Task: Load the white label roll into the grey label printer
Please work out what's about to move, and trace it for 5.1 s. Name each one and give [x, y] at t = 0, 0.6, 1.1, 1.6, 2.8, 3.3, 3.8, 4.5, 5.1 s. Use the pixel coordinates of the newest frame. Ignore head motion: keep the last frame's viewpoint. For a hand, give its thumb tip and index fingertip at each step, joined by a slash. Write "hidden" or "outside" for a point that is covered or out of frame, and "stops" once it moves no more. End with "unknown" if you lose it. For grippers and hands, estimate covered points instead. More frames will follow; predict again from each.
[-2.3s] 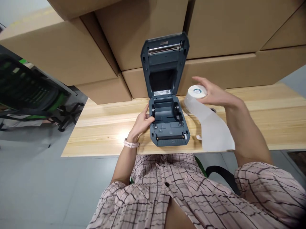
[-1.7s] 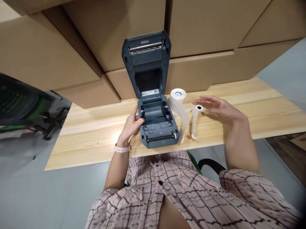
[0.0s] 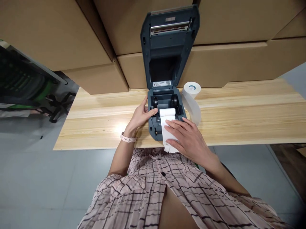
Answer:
small white paper roll: [167, 113] [167, 112] [167, 113] [167, 114] hidden hidden [166, 114] [166, 114] [230, 109]
grey label printer's hinged lid: [168, 46] [168, 46] [168, 46] [175, 79] [166, 110] [169, 108] [167, 52] [167, 49] [167, 49]
right hand: [166, 140]/[160, 129] [166, 140]/[162, 129] [210, 68]/[201, 52] [221, 68]/[186, 63] [178, 130]/[169, 120] [178, 143]/[179, 112] [181, 35]/outside [165, 113]/[158, 112] [226, 113]/[224, 91]

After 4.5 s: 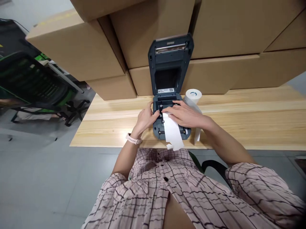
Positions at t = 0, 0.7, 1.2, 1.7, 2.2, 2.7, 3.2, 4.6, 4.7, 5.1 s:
large white label roll: [192, 99] [192, 99] [192, 99] [195, 98] [169, 108] stops
small white paper roll: [169, 116] [222, 109] [214, 113] stops
grey label printer's hinged lid: [170, 64] [170, 64] [170, 64] [170, 64] [170, 64] [170, 64] [170, 64] [170, 64] [170, 73] [171, 111]
left hand: [158, 111]/[154, 102] [155, 114]/[154, 97] [155, 114]/[155, 96] [155, 114]/[155, 96] [155, 114]/[155, 96] [155, 114]/[156, 97] [156, 113]/[157, 101] [155, 113]/[150, 104] [152, 114]/[147, 105] [143, 112]/[145, 102]
right hand: [168, 115]/[162, 114] [220, 112]/[217, 94] [217, 112]/[214, 94] [194, 100]/[187, 95] [168, 117]/[170, 108] [166, 119]/[161, 110] [166, 133]/[160, 124] [205, 38]/[204, 27] unknown

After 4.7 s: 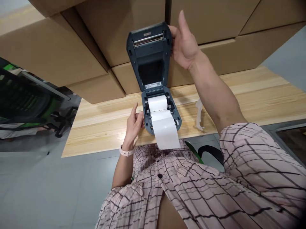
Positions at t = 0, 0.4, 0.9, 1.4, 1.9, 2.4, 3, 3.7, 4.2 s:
grey label printer's hinged lid: [152, 66] [160, 105] [160, 107] [161, 107] [160, 108] [160, 108] [161, 104] [150, 58] [151, 56]
left hand: [143, 111]/[137, 103] [132, 110]/[133, 100] [152, 118]/[140, 105] [150, 129]/[143, 119] [165, 142]/[163, 150] [145, 129]/[142, 120] [141, 127]/[141, 110] [151, 109]/[143, 93] [147, 111]/[146, 100]

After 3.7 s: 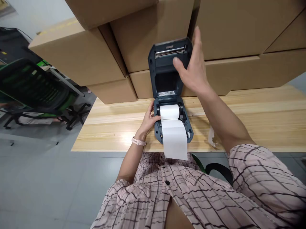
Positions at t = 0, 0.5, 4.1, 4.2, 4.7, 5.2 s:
large white label roll: [170, 112] [169, 112] [192, 102] stops
small white paper roll: [217, 116] [217, 116] [171, 118] [171, 118] [171, 118] hidden
grey label printer's hinged lid: [169, 67] [170, 66] [170, 66] [170, 66] [168, 65] [173, 116]
left hand: [162, 116]/[155, 99] [158, 118]/[157, 106] unknown
right hand: [173, 61]/[186, 26] [167, 119]/[157, 101] [174, 141]/[167, 135] [174, 146]/[167, 140] [192, 22]/[180, 28] [184, 127]/[178, 121]

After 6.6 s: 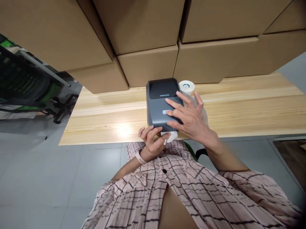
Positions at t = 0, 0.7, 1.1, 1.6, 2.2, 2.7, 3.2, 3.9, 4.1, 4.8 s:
large white label roll: [186, 89] [186, 89] [186, 89] [186, 89] [186, 89] [186, 91] [181, 80] [161, 103] stops
small white paper roll: hidden [164, 108] [164, 108] [165, 107] [220, 99] [202, 104] stops
grey label printer's hinged lid: [164, 105] [168, 64] [162, 48] stops
left hand: [163, 137]/[166, 136] [150, 105]/[142, 94] [157, 105]/[148, 90] [152, 106]/[144, 89] [152, 105]/[147, 90] [152, 106]/[148, 90] [152, 106]/[147, 89] [152, 106]/[148, 90] [153, 106]/[148, 90] [152, 105]/[149, 92]
right hand: [166, 123]/[162, 115] [184, 58]/[193, 12] [160, 84]/[157, 85] [161, 110]/[150, 107] [217, 104]/[217, 91] [190, 98]/[182, 84] [178, 94]/[174, 83] [159, 110]/[157, 100] [163, 122]/[156, 113] [161, 137]/[156, 121]

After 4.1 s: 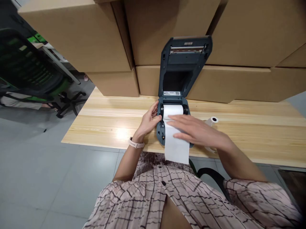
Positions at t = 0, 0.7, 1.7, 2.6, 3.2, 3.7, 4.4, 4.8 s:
grey label printer's hinged lid: [184, 66] [184, 66] [185, 70] [177, 118] [178, 119] [178, 119] [177, 118] [186, 80]
left hand: [163, 116]/[160, 100] [163, 115]/[160, 102] [166, 147]/[173, 142] [166, 132]/[154, 113] [175, 156]/[170, 160] [157, 141]/[157, 145] [159, 139]/[158, 120] [159, 107]/[155, 95]
right hand: [173, 135]/[165, 123] [168, 149]/[165, 132] [249, 36]/[202, 41] [189, 136]/[198, 113] [188, 135]/[196, 114] [177, 134]/[173, 127] [203, 138]/[198, 119] [209, 89]/[213, 60]

